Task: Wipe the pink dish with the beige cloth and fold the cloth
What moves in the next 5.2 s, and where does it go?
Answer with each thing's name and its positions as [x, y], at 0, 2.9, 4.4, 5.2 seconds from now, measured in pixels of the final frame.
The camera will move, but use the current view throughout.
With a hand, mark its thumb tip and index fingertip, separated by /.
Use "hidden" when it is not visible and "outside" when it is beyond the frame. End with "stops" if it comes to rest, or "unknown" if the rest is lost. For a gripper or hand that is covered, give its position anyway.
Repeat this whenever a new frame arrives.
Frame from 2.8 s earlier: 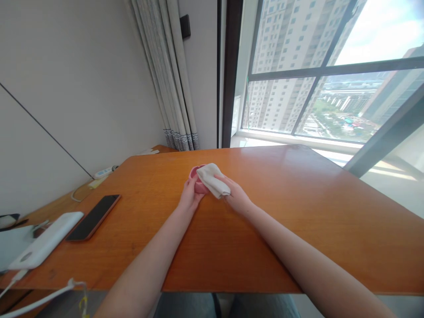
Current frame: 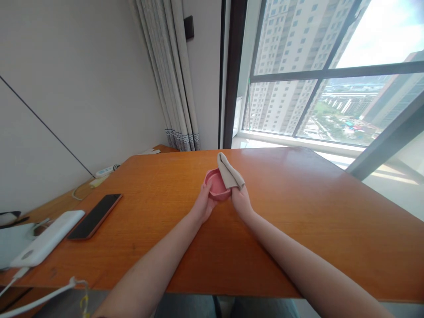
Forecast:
pink faceted dish: [217, 185] [213, 185] [216, 188] [205, 179]

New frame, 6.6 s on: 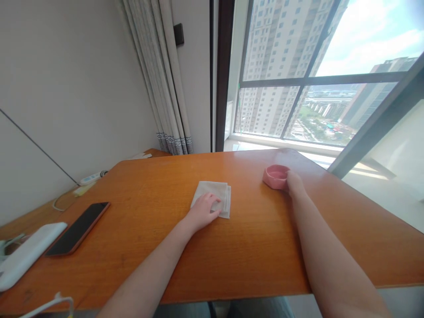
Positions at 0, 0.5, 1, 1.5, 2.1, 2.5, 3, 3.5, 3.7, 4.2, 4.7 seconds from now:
pink faceted dish: [261, 177] [277, 178] stops
beige cloth: [213, 198] [214, 197] [205, 191] [205, 194] [212, 193] [213, 194] [207, 195] [212, 195] stops
left hand: [221, 211]/[222, 204] [221, 212]/[223, 207] [190, 184]/[190, 183] [209, 194]/[209, 184] [200, 193]/[196, 185] [202, 193]/[199, 186] [185, 189]/[181, 183] [184, 187]/[182, 190] [183, 186]/[181, 186] [184, 191]/[183, 185] [182, 190]/[183, 185]

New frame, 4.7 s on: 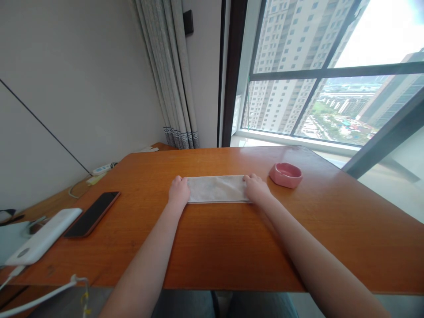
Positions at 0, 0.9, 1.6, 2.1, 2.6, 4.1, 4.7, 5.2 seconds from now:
beige cloth: [217, 189] [212, 189] [203, 188] [203, 187] [210, 188] [245, 199] [318, 211] [318, 213]
left hand: [188, 184]/[188, 179] [193, 184]/[190, 176] [178, 184]/[176, 182] [176, 182]/[174, 171] [219, 192]/[223, 188] [213, 193]/[213, 184] [215, 193]/[213, 184] [212, 189]/[214, 185]
right hand: [246, 185]/[242, 180] [224, 188]/[229, 178] [222, 190]/[224, 180] [221, 190]/[225, 181] [228, 185]/[221, 185] [227, 201]/[227, 188] [296, 207]/[290, 198] [220, 191]/[215, 181]

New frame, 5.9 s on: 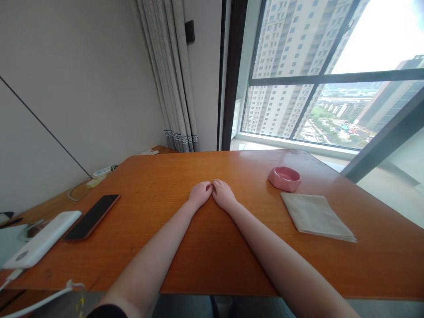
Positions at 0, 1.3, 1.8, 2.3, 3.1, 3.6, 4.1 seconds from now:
pink faceted dish: [285, 178] hidden [256, 172] [218, 185] [218, 185] [218, 186] [213, 187]
beige cloth: [316, 216] [316, 216] [316, 216] [316, 216] [305, 213] [289, 206] [241, 202]
left hand: [212, 187]/[212, 192] [213, 187]/[212, 191] [213, 186]/[212, 190] [211, 179]/[213, 175] [209, 179]/[212, 175] [210, 179]/[212, 176] [204, 184]/[204, 187]

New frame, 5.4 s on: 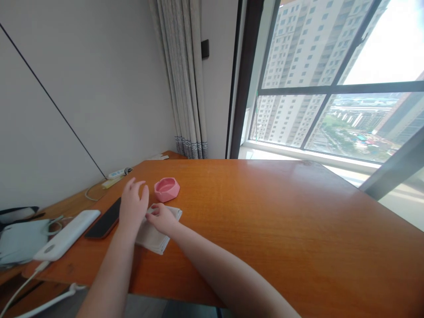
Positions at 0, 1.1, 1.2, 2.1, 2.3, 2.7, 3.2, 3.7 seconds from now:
beige cloth: [158, 230] [143, 222] stops
left hand: [146, 187]/[145, 181] [227, 195]/[227, 193] [227, 192]/[227, 192] [228, 193]/[228, 196] [228, 193]/[228, 196] [228, 194]/[228, 196] [227, 193]/[227, 195] [178, 187]/[172, 187]
right hand: [147, 216]/[150, 211] [233, 195]/[228, 191] [232, 195]/[227, 190] [231, 195]/[227, 193] stops

